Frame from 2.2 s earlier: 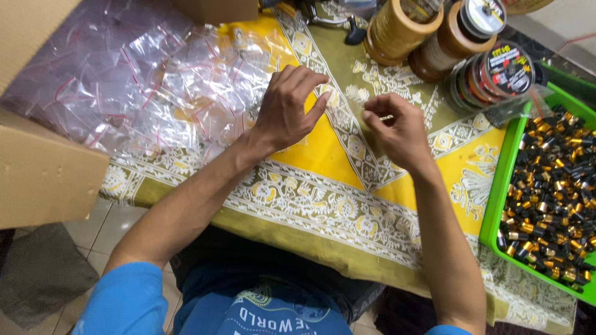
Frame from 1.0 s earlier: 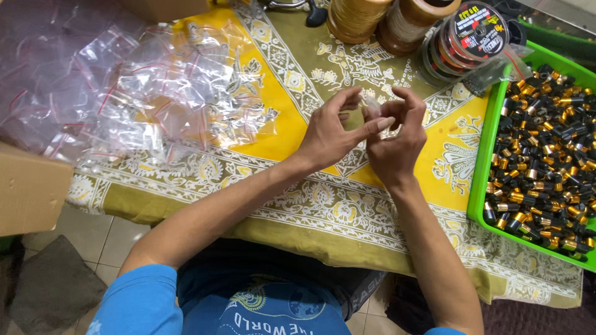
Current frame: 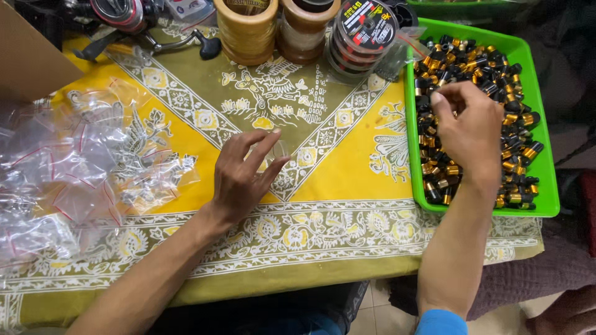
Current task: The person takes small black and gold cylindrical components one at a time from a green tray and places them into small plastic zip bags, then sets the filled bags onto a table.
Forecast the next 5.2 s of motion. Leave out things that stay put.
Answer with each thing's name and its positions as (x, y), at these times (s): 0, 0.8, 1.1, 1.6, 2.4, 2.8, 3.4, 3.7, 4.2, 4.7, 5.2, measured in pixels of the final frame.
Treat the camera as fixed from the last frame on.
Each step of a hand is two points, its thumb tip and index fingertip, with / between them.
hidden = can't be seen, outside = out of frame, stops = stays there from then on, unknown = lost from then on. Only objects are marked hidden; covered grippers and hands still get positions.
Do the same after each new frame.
small clear zip bag: (277, 152) (274, 148) (271, 148) (271, 146) (272, 150) (275, 153) (282, 156) (286, 156) (287, 159) (287, 160) (285, 168)
black and gold cylindrical component: hidden (450, 115) (450, 90) (326, 116) (270, 152) (274, 159) (277, 162) (281, 162) (284, 165) (284, 166) (284, 173)
left hand: (289, 160)/(278, 137) (291, 159)/(276, 134) (290, 160)/(276, 134) (286, 158)/(273, 131) (286, 160)/(277, 133) (293, 169)/(283, 137) (283, 153)/(286, 149) (283, 152)/(287, 153) (285, 154)/(289, 156) stops
right hand: (436, 101)/(436, 101) (445, 118)/(451, 118) (452, 97)/(458, 95) (336, 128)/(340, 116) (280, 156)/(277, 146) (287, 157)/(283, 154) (294, 155)/(293, 144) (298, 154)/(301, 139) (299, 155)/(304, 140) (298, 157)/(300, 146) (294, 157)/(293, 158)

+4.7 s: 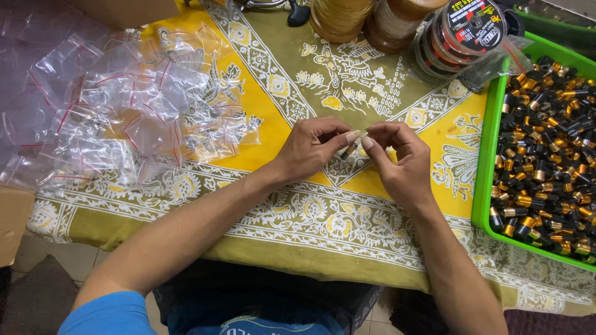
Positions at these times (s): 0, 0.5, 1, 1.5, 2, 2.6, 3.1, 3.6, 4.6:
small clear zip bag: (354, 145) (350, 153) (350, 154) (350, 148) (351, 139) (267, 48) (246, 40) (250, 41) (260, 42)
black and gold cylindrical component: (349, 151) (347, 157) (347, 156) (345, 151) (346, 146) (254, 53) hidden hidden (259, 45)
small clear zip bag: hidden hidden hidden hidden hidden hidden hidden (215, 29) (365, 143)
left hand: (357, 139)/(360, 143) (354, 140)/(360, 143) (351, 138)/(352, 141) (348, 132)/(350, 137) (348, 132)/(342, 123) (362, 180)/(352, 171) (358, 177)/(362, 166) (355, 172)/(341, 174) (356, 142)/(356, 142)
right hand: (365, 145)/(370, 134) (361, 144)/(359, 145) (365, 144)/(360, 148) (366, 146)/(365, 149) (367, 136)/(362, 131) (264, 33)/(268, 37) (226, 27)/(233, 22) (199, 40)/(214, 36) (377, 150)/(382, 150)

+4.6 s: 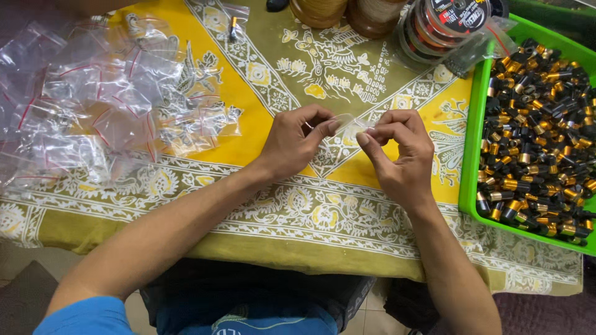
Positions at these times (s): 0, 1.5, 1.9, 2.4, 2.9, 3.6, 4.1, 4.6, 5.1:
small clear zip bag: (349, 129) (330, 135) (333, 126) (328, 123) (326, 120) (336, 129) (337, 128) (338, 128) (355, 122)
black and gold cylindrical component: hidden (496, 139) (507, 114) (336, 120) (326, 119) (327, 133) (328, 135) (331, 138) (350, 130)
left hand: (340, 129)/(340, 129) (338, 144)/(344, 110) (341, 140)/(342, 100) (338, 139)/(343, 97) (336, 136)/(340, 99) (345, 148)/(344, 124) (342, 125)/(343, 117) (338, 121)/(341, 120) (345, 144)/(351, 130)
right hand: (361, 136)/(367, 136) (492, 144)/(505, 129) (505, 114)/(524, 106) (345, 125)/(351, 115) (333, 127)/(339, 120) (349, 125)/(346, 123) (348, 128)/(358, 109) (353, 126)/(358, 113) (368, 115)/(366, 116)

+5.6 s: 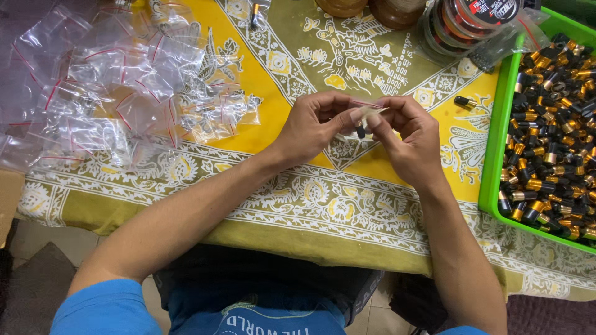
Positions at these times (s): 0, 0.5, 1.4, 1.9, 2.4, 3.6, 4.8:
small clear zip bag: (365, 118) (360, 120) (358, 122) (361, 127) (354, 127) (360, 61) (276, 14)
black and gold cylindrical component: (359, 128) (357, 129) (353, 130) (358, 132) (348, 136) (357, 72) hidden
left hand: (365, 118)/(368, 107) (363, 118)/(364, 111) (359, 113)/(361, 110) (360, 115)/(365, 111) (357, 115)/(359, 118) (359, 142)/(349, 154) (345, 168)/(325, 165)
right hand: (369, 120)/(373, 109) (375, 113)/(373, 112) (366, 116)/(365, 115) (367, 117)/(368, 117) (363, 120)/(361, 121) (370, 54)/(371, 55) (185, 15)/outside

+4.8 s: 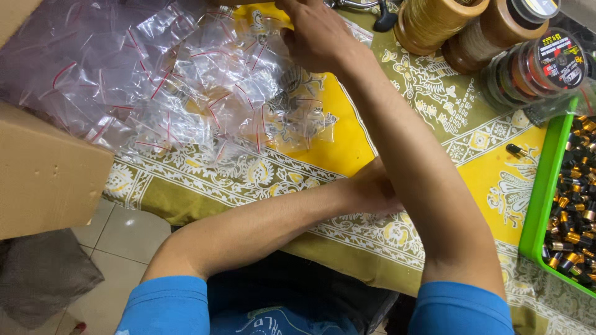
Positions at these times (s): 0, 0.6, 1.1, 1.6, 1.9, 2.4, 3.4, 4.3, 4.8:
small clear zip bag: hidden hidden hidden (389, 25) (451, 125) (437, 158) stops
left hand: (409, 197)/(390, 192) (429, 195)/(413, 188) (417, 198)/(397, 195) (439, 182)/(419, 187) (456, 158)/(446, 104) (449, 175)/(459, 143) (443, 173)/(454, 143) stops
right hand: (288, 34)/(271, 5) (373, 37)/(380, 46) (279, 40)/(298, 38) (383, 18)/(389, 36) (483, 123)/(451, 124) (472, 199)/(485, 171) (444, 182)/(444, 169) (530, 329)/(534, 320) unknown

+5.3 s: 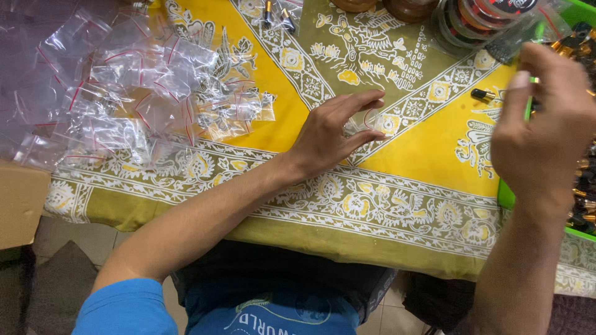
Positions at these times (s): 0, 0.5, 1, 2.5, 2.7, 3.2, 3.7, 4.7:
small clear zip bag: (368, 119) (364, 112) (365, 112) (380, 119) (379, 121) (376, 126) (374, 126) (370, 124)
black and gold cylindrical component: (482, 96) (469, 84) (384, 109) (373, 126) (373, 127) (370, 133) (368, 134) (364, 131)
left hand: (385, 145)/(382, 96) (382, 137)/(377, 86) (379, 130)/(381, 86) (379, 113)/(384, 109) (379, 115)/(383, 109) (380, 116)/(381, 113) (378, 116)/(383, 115) (371, 105)/(376, 108)
right hand: (525, 79)/(523, 53) (481, 102)/(477, 88) (389, 121)/(393, 107) (398, 118)/(408, 105) (390, 120)/(391, 116) (387, 120)/(388, 118) (384, 119)/(383, 120) (390, 122)/(391, 126)

